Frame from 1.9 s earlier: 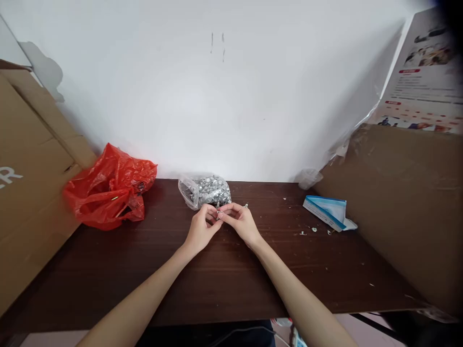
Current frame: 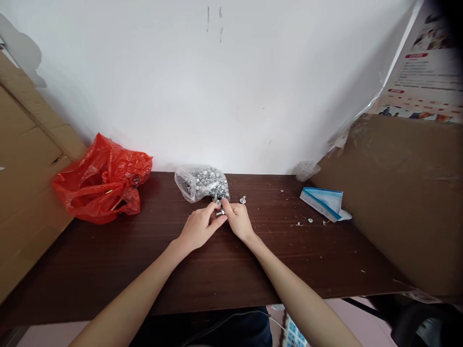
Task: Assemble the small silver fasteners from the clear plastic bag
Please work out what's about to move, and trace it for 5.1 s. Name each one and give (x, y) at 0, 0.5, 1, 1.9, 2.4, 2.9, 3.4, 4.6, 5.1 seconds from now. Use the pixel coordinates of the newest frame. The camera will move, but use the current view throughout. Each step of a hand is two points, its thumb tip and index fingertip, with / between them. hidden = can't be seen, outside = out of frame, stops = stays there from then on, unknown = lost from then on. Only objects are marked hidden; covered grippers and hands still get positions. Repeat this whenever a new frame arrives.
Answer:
left hand: (224, 215)/(221, 219) (222, 211)/(219, 219) (222, 212)/(220, 218) (215, 205)/(215, 221) (212, 201)/(221, 209) (226, 216)/(225, 215) (227, 215)/(223, 216) (220, 205)/(221, 201) (217, 203)/(221, 201)
right hand: (223, 199)/(231, 219) (221, 200)/(230, 220) (222, 199)/(232, 218) (223, 198)/(234, 218) (227, 196)/(235, 215) (229, 196)/(237, 215) stops

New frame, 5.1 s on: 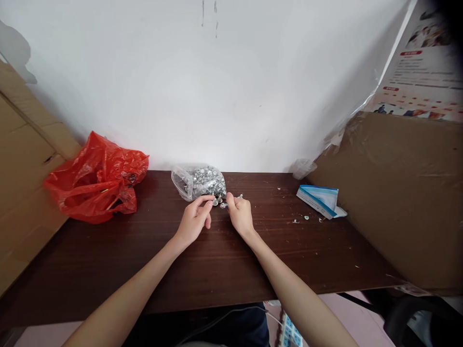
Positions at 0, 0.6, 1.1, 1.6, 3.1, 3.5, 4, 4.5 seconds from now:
small silver screw: (223, 205) (219, 207) (208, 204) (211, 203) (204, 208) stops
left hand: (213, 201)/(218, 199) (221, 214)/(219, 202) (211, 207)/(211, 202) (212, 207)/(212, 200) (206, 208)/(211, 208) stops
right hand: (228, 193)/(233, 212) (225, 195)/(233, 213) (215, 198)/(212, 204) (211, 208)/(209, 205) (210, 209)/(212, 209) (208, 211)/(210, 204) (210, 206)/(211, 203) (209, 210)/(210, 204)

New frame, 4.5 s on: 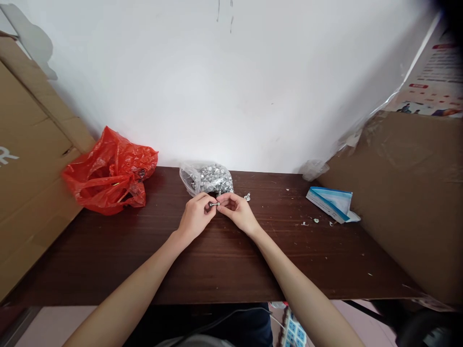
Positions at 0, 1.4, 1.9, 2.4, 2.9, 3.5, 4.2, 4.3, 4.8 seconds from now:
left hand: (214, 206)/(218, 204) (217, 208)/(221, 207) stops
right hand: (216, 206)/(217, 201) (220, 204)/(221, 208) (220, 206)/(222, 211) (221, 205)/(226, 216) (220, 208)/(226, 215) (222, 204)/(227, 219) (220, 206)/(224, 212) stops

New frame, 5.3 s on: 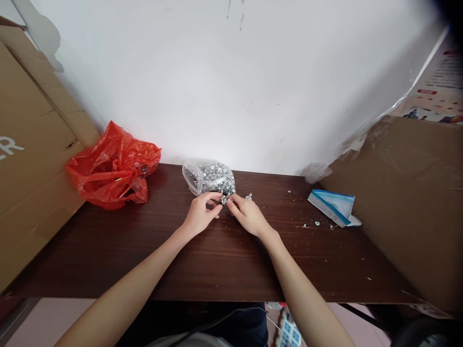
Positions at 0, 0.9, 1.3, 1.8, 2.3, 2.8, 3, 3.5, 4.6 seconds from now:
left hand: (221, 206)/(223, 196) (226, 206)/(227, 205) (226, 203)/(226, 204) (228, 205)/(222, 202) (229, 208)/(222, 205) (227, 210)/(227, 197) (226, 210)/(227, 198) (227, 209)/(226, 201) (227, 209)/(228, 204)
right hand: (227, 202)/(230, 209) (224, 207)/(217, 203) (226, 207)/(220, 203) (227, 205)/(225, 199) (228, 201)/(229, 204) (226, 205)/(225, 202) (226, 205)/(225, 202) (227, 206)/(225, 201) (227, 208)/(221, 205)

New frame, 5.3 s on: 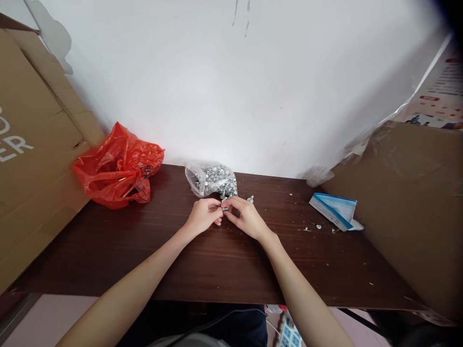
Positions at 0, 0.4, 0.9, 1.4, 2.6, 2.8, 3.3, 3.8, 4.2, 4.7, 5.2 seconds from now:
left hand: (225, 211)/(226, 209) (228, 206)/(228, 201) (228, 207)/(228, 199) (230, 208)/(231, 201) (230, 209)/(229, 202) (230, 210)/(228, 203) (229, 209)/(229, 201) (229, 203)/(227, 199) stops
right hand: (226, 212)/(221, 210) (227, 207)/(224, 204) (228, 203)/(225, 201) (228, 204)/(228, 208) (230, 204)/(230, 210) (232, 200)/(229, 206) (230, 206)/(227, 203) (231, 203)/(230, 198) (231, 203)/(229, 197) (230, 202)/(228, 198) (228, 201)/(228, 207)

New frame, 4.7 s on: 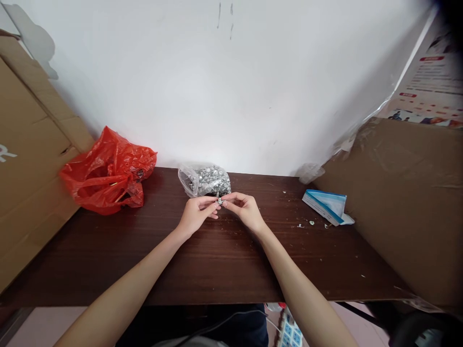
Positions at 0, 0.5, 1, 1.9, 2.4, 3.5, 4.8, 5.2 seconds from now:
right hand: (223, 203)/(221, 199) (221, 203)/(222, 208) (220, 206)/(219, 201) (221, 205)/(218, 202) (221, 205)/(221, 203) (220, 209)/(219, 204) (221, 202)/(227, 217) (224, 199)/(229, 216)

